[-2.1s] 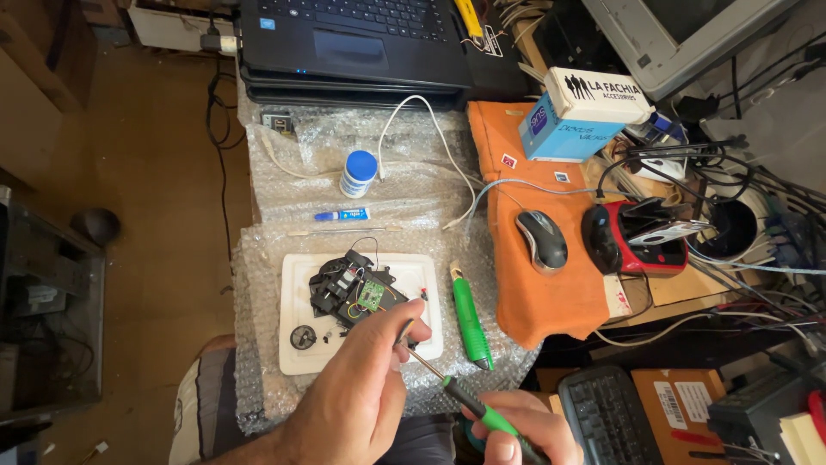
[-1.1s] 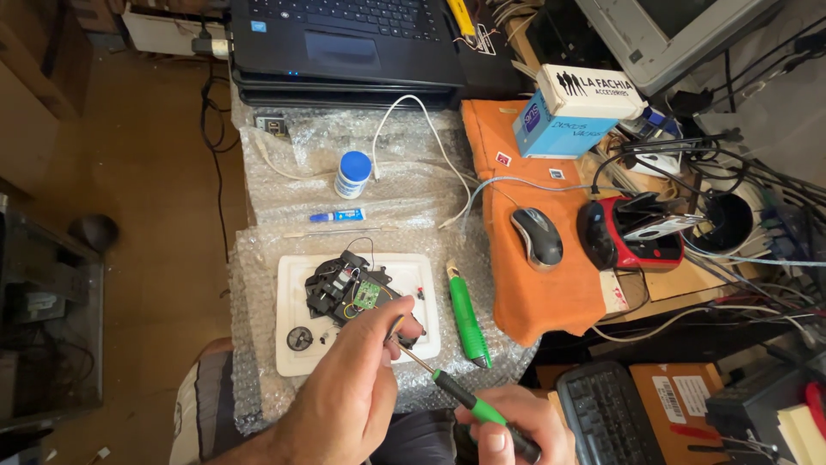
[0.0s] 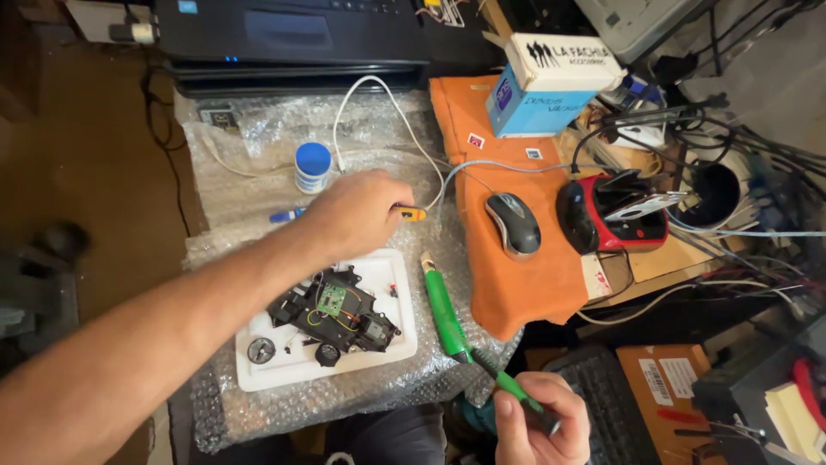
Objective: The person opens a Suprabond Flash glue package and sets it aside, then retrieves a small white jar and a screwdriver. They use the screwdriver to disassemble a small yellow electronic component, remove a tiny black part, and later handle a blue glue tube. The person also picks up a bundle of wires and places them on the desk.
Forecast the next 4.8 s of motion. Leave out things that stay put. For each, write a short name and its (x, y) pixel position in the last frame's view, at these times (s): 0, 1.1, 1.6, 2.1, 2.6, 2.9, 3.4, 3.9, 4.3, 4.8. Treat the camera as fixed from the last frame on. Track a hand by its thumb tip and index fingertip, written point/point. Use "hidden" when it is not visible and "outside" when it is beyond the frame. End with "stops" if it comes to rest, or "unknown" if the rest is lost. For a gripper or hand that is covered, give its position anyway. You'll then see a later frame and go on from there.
green and black screwdriver: (503, 380) (411, 336) (409, 328) (439, 322) (462, 328) (474, 347) (483, 364) (482, 378) (496, 408) (509, 451)
small yellow fingerboard-shaped component: (407, 213) (371, 233) stops
tiny black part: (392, 287) hidden hidden (399, 287) (367, 334) (388, 351) (412, 361) (423, 407) (429, 429) (431, 440)
tiny red wheel: (394, 294) hidden hidden hidden (429, 319) (436, 352) (446, 365) (444, 392) (450, 414) (448, 442)
left hand: (391, 210)/(403, 218) (381, 274)/(390, 285) (389, 291)/(396, 293) (395, 296)/(393, 289) (367, 337)/(362, 335) (386, 355)/(383, 352) (405, 366)/(407, 362) (414, 404)/(416, 405) (423, 438)/(420, 426) (422, 450)/(421, 430)
right hand: (508, 395)/(529, 387) (400, 335)/(395, 317) (403, 333)/(400, 324) (417, 316)/(417, 313) (431, 325)/(436, 319) (437, 354)/(455, 342) (448, 374)/(455, 365) (451, 402)/(452, 386) (458, 428)/(466, 405) (449, 457)/(485, 437)

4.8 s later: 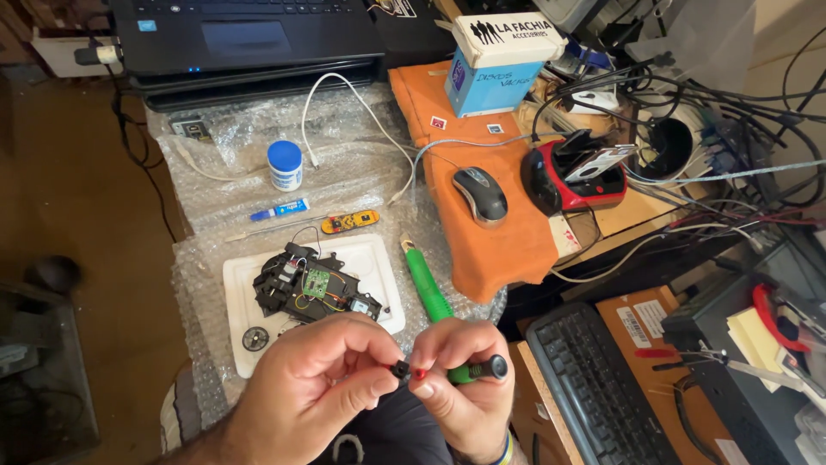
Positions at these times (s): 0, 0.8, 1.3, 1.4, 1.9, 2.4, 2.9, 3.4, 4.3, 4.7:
green and black screwdriver: (471, 372) (478, 382) (486, 388) (488, 391) (493, 401) (492, 409) (490, 408) (487, 408) (487, 404) (505, 389)
tiny black part: (400, 369) (412, 395) (415, 383) (416, 380) (418, 378) (419, 378) (419, 375) (418, 373) (419, 367) (391, 356)
tiny red wheel: (419, 373) (428, 386) (431, 387) (432, 384) (428, 381) (425, 381) (424, 380) (423, 378) (423, 373) (446, 356)
left hand: (393, 378)/(392, 364) (403, 401)/(407, 388) (404, 389)/(404, 377) (406, 392)/(402, 377) (410, 392)/(406, 373) (412, 386)/(406, 371) (413, 388)/(405, 370) (413, 384)/(404, 370) (413, 378)/(405, 368) (384, 364)/(380, 350)
right hand: (419, 383)/(450, 364) (429, 394)/(457, 373) (429, 395)/(471, 378) (428, 394)/(478, 383) (426, 393)/(485, 389) (424, 395)/(481, 394) (423, 390)/(477, 391) (420, 386)/(475, 392) (421, 381)/(473, 387) (443, 364)/(495, 373)

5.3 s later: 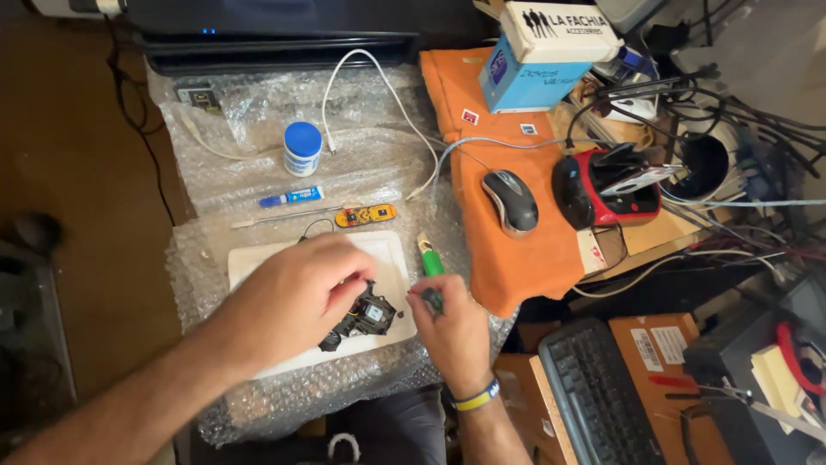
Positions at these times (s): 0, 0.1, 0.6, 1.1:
green and black screwdriver: (432, 300) (417, 290) (407, 285) (431, 278)
tiny black part: (370, 283) (374, 263) (376, 260) hidden
tiny red wheel: (423, 317) (415, 308) (388, 275) (389, 266)
left hand: (359, 282)/(364, 286) (364, 262)/(371, 267) (372, 254)/(382, 258) (355, 251)/(369, 255)
right hand: (412, 299)/(424, 289) (401, 291)/(411, 281) (393, 284)/(400, 275) (414, 276)/(421, 267)

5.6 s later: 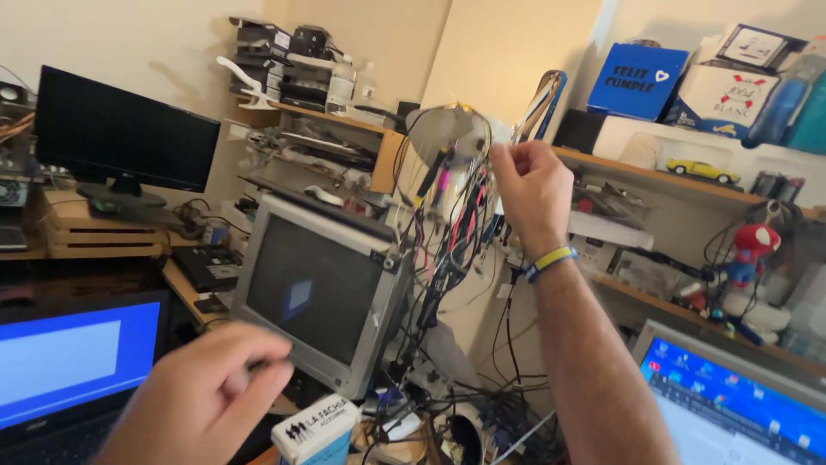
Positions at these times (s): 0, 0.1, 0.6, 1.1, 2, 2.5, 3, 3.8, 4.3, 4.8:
bundle of yellow and black wires: (452, 108) (457, 107) (449, 103) (443, 104) (447, 107) (448, 112) (440, 90) (397, 45) (188, 286) outside
left hand: (268, 434)/(277, 417) (329, 286)/(332, 283) (409, 157)/(384, 151) (400, 152)/(395, 149) (410, 132)/(405, 134) (420, 159)/(416, 155) (412, 133)/(411, 131) (369, 78)/(367, 82) (122, 366)/(112, 381) outside
right hand: (496, 145)/(504, 161) (489, 145)/(499, 171) (474, 145)/(494, 166) (482, 117)/(493, 148) (499, 127)/(504, 128) (481, 136)/(489, 155) (481, 114)/(489, 134) (451, 105)/(448, 109) (269, 296)/(282, 298) outside

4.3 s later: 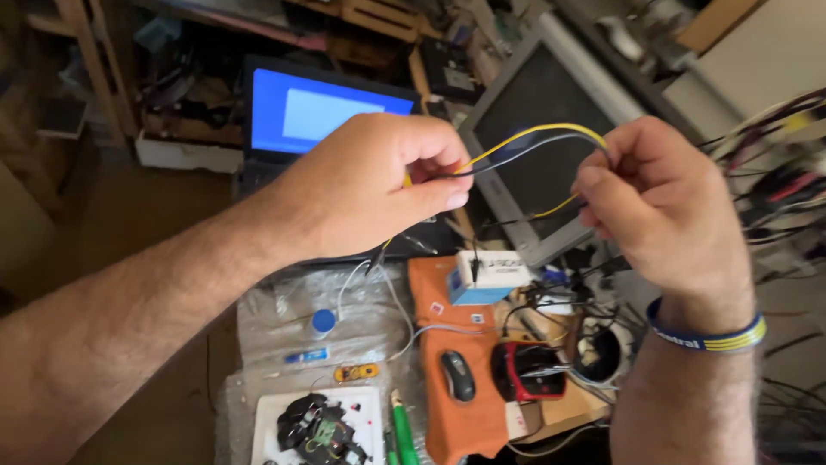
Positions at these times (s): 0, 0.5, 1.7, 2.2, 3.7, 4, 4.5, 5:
bundle of yellow and black wires: (536, 134) (365, 255) (322, 259) stops
blue glue tube: (314, 354) (314, 354) (315, 356) (343, 408) outside outside outside outside
long blue and clear glue nozzle: (293, 358) (293, 358) (296, 360) (317, 408) outside outside hidden hidden
left hand: (466, 190)/(454, 198) (307, 303)/(315, 287) (295, 364)/(293, 359) (310, 394)/(309, 402) outside outside outside outside
right hand: (586, 168)/(599, 177) (406, 277)/(408, 274) (379, 385)/(379, 369) (381, 454)/(393, 417) outside outside outside outside

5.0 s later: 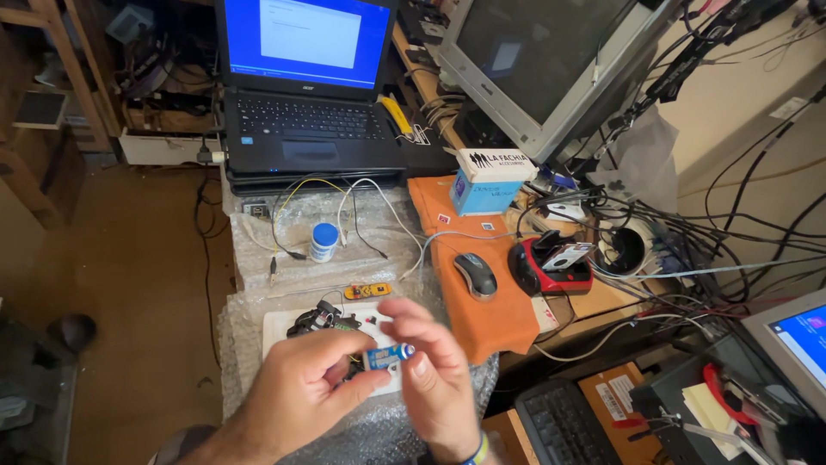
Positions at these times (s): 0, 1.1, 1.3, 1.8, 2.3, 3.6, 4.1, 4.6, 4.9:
blue glue tube: (386, 357) (387, 355) (387, 356) (380, 359) (327, 413) (363, 350) (369, 354) (376, 375) (375, 372)
long blue and clear glue nozzle: hidden hidden hidden hidden hidden hidden hidden (387, 352) (443, 344)
tiny blue glue cap: (407, 350) (411, 350) (412, 353) (416, 348) hidden (501, 302) stops
left hand: (388, 378)/(379, 349) (377, 365)/(358, 343) (377, 369)/(357, 348) (370, 369)/(352, 355) (301, 440)/(311, 388) (351, 371)/(376, 370) (359, 380)/(383, 379) (369, 398)/(381, 383) (373, 393)/(360, 368)
right hand: (414, 361)/(395, 328) (406, 362)/(408, 346) (406, 362)/(406, 350) (414, 358)/(414, 347) (524, 312)/(524, 306) (364, 401)/(368, 341) (342, 379)/(343, 357) (387, 360)/(388, 351) (451, 344)/(451, 341)

